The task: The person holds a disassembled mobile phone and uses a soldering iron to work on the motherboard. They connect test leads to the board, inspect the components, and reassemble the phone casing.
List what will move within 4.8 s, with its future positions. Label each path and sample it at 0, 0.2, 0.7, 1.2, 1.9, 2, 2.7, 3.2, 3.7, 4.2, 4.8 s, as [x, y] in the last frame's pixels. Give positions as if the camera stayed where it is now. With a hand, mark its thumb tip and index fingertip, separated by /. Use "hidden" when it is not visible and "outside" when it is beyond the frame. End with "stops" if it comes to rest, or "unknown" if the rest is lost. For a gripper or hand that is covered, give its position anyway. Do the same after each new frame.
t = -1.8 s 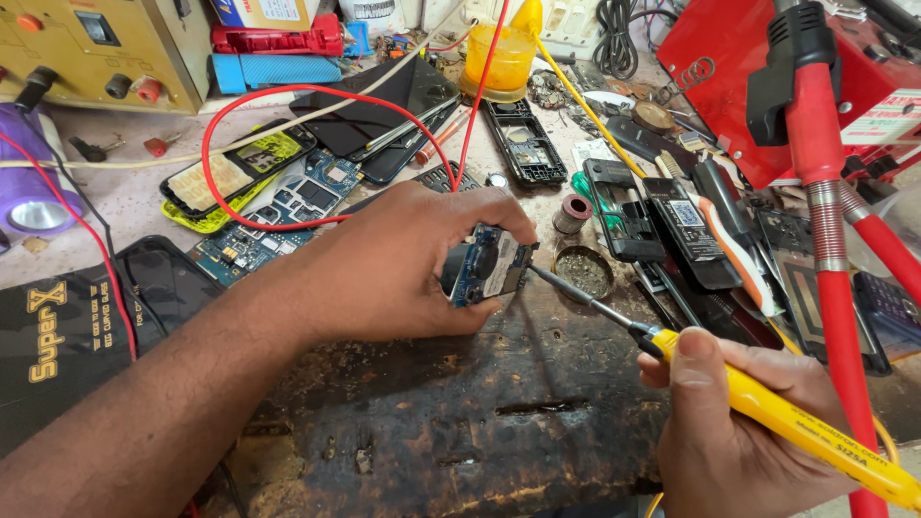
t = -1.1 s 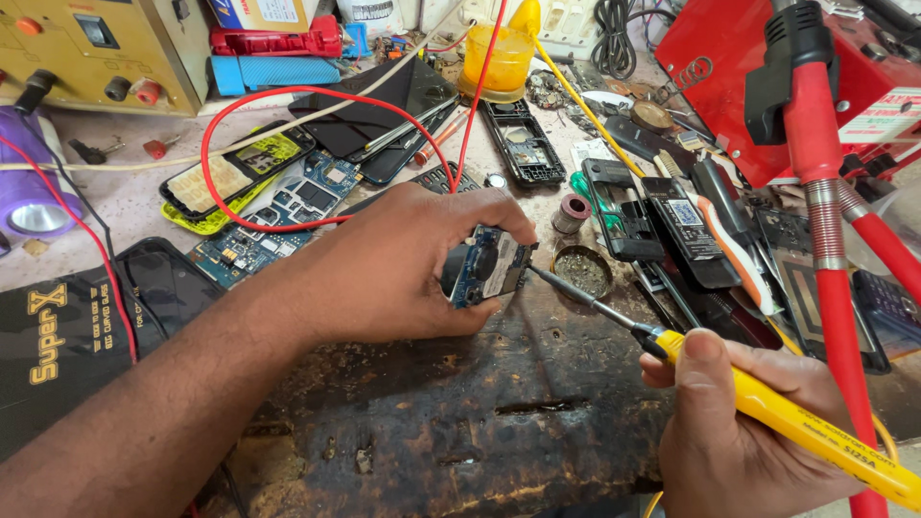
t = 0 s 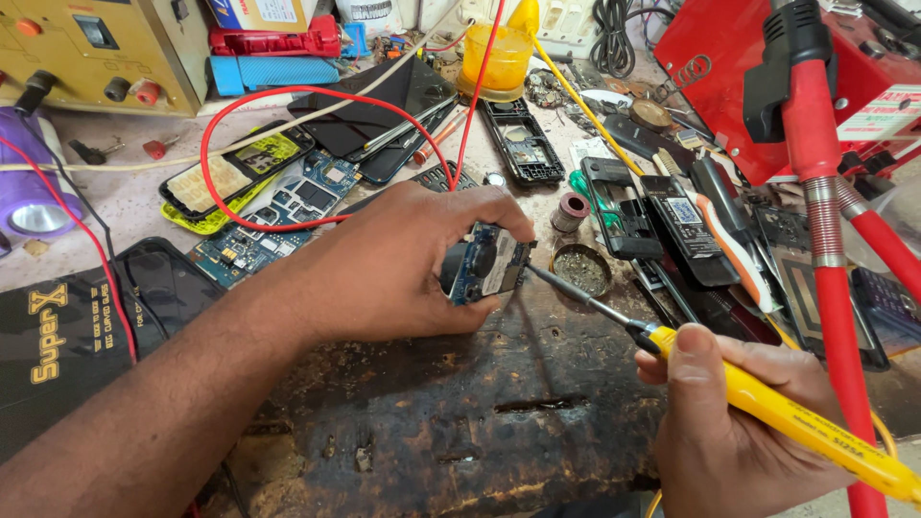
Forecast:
right hand: [702, 329]/[729, 354] [708, 330]/[736, 355] [703, 331]/[746, 351] [701, 333]/[740, 355] [699, 335]/[736, 355] [700, 335]/[738, 353] [699, 330]/[721, 353] [702, 335]/[723, 357] [709, 338]/[747, 360] [704, 331]/[732, 357] [709, 333]/[729, 357]

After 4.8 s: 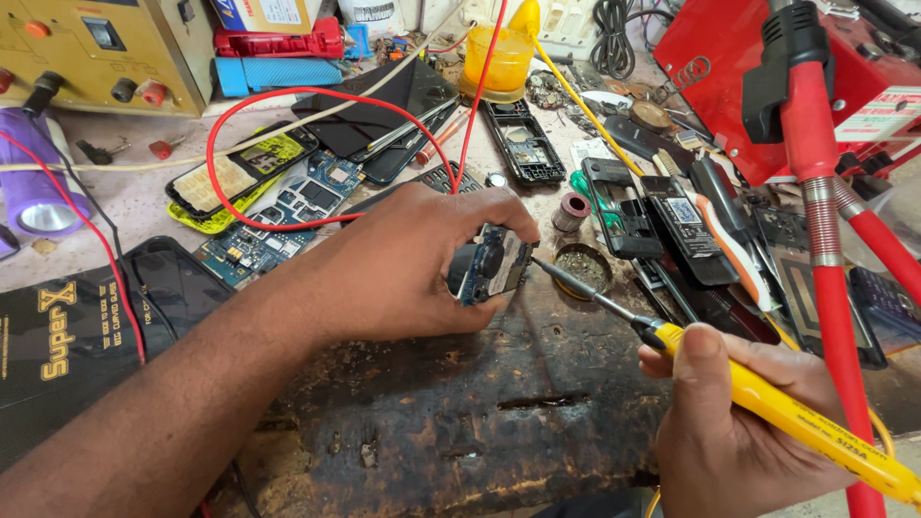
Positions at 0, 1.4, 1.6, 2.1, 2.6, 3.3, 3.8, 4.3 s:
right hand: [705, 326]/[725, 350] [693, 327]/[715, 350] [695, 324]/[715, 351] [689, 323]/[705, 352] [691, 324]/[704, 344] [692, 329]/[700, 349] [705, 333]/[735, 357] [699, 326]/[716, 349]

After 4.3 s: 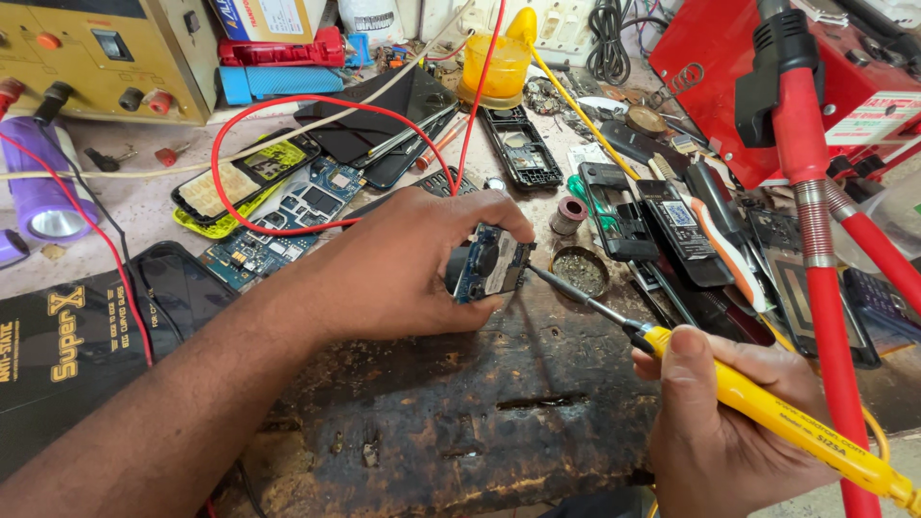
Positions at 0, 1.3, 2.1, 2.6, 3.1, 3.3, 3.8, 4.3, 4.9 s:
blue phone motherboard with screen: [491, 263] [492, 265] [496, 230] [501, 195] [476, 136] [471, 135] [475, 154] [472, 171] [488, 216]
yellow soldering iron: [730, 390] [754, 377] outside [782, 3] [733, 59] stops
left hand: [494, 310]/[522, 236] [494, 311]/[524, 237] [509, 287]/[502, 193] [481, 163]/[489, 124] [458, 136]/[457, 33] [455, 155]/outside [469, 175]/[498, 3] [477, 177]/[515, 19] [520, 222]/[550, 76]
right hand: [693, 325]/[710, 347] [720, 324]/[732, 346] [858, 11]/[897, 13] [729, 26]/[776, 6] [592, 232]/[606, 144] [537, 271]/[556, 160] [536, 252]/[573, 149] [536, 263]/[579, 160] [542, 265]/[582, 171]

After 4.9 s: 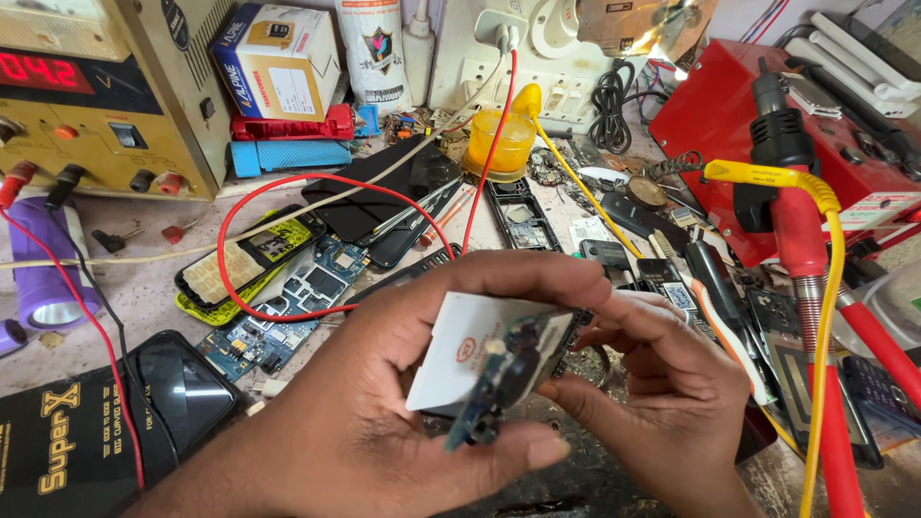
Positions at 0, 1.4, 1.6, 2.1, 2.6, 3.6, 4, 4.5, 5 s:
blue phone motherboard with screen: [507, 366] [483, 314] [496, 317] [484, 299] [557, 338] [562, 334] [544, 325] [519, 352] [430, 256]
left hand: [548, 442]/[575, 277] [501, 397]/[527, 272] [512, 398]/[532, 281] [520, 373]/[508, 269] [560, 436]/[544, 266] [547, 421]/[534, 269] [559, 420]/[524, 276] [517, 345]/[505, 306] [428, 253]/[423, 238]
right hand: [554, 389]/[595, 299] [563, 398]/[606, 295] [559, 401]/[609, 295] [518, 402]/[524, 304] [527, 409]/[559, 290] [544, 393]/[572, 260] [552, 385]/[574, 263] [573, 337]/[548, 273] [592, 320]/[578, 291]

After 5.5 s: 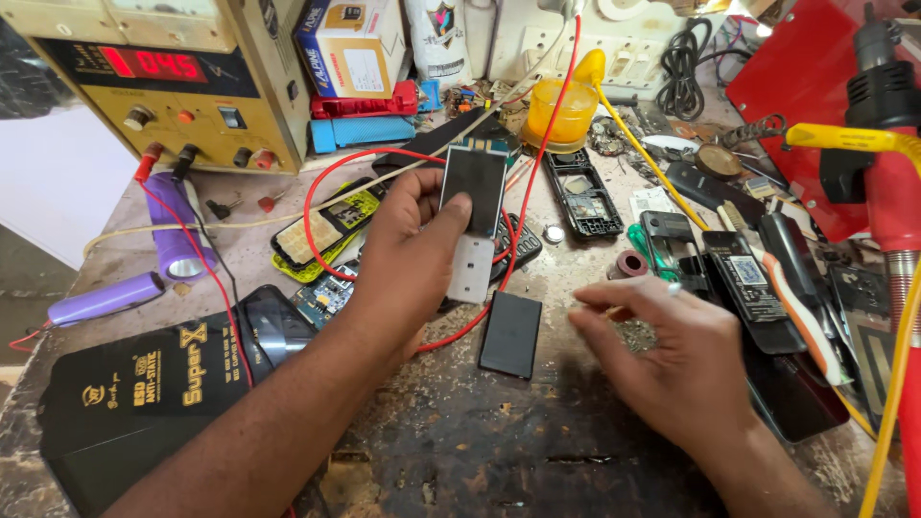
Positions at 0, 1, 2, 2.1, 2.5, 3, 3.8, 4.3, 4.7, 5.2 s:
blue phone motherboard with screen: [471, 216] [482, 229] [368, 133] [354, 117] [393, 135] [429, 153] [442, 160] [444, 148] [450, 147] [453, 154]
black phone battery: [511, 334] [547, 339] [539, 324] stops
red charging cable: [389, 150] [389, 150] [451, 169] [452, 166] [470, 163] [489, 158] [473, 146] [500, 164] [508, 173] [511, 176]
left hand: [473, 199]/[466, 185] [441, 171]/[512, 211] [329, 85]/[367, 96] [317, 74]/[358, 84] [336, 89]/[390, 99] [356, 113]/[417, 94] [385, 135]/[424, 120] [412, 141]/[425, 79] [423, 157]/[443, 84] [421, 154]/[450, 91]
right hand: [578, 317]/[588, 289] [539, 386]/[564, 323] [470, 304]/[469, 288] [397, 328]/[397, 307] [478, 273]/[476, 254] [532, 253]/[525, 219] [539, 251]/[552, 237] [527, 257]/[534, 237] [527, 261]/[533, 241] [509, 268]/[516, 249]

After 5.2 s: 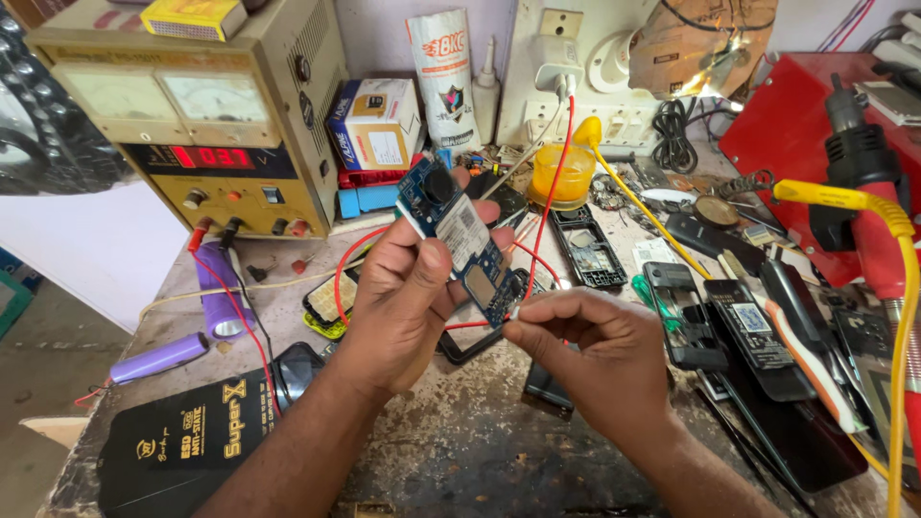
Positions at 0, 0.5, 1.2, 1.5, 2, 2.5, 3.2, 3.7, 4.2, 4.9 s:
blue phone motherboard with screen: [460, 237] [453, 238] [463, 243] [462, 247] [461, 247] [459, 255] [462, 258] stops
red charging cable: [515, 243] [510, 241] [497, 226] [488, 223] [486, 221] [463, 218] stops
left hand: [432, 243]/[457, 182] [416, 234]/[455, 184] [441, 248]/[461, 194] [467, 253]/[452, 208] [468, 244]/[447, 213] [470, 244]/[434, 231] stops

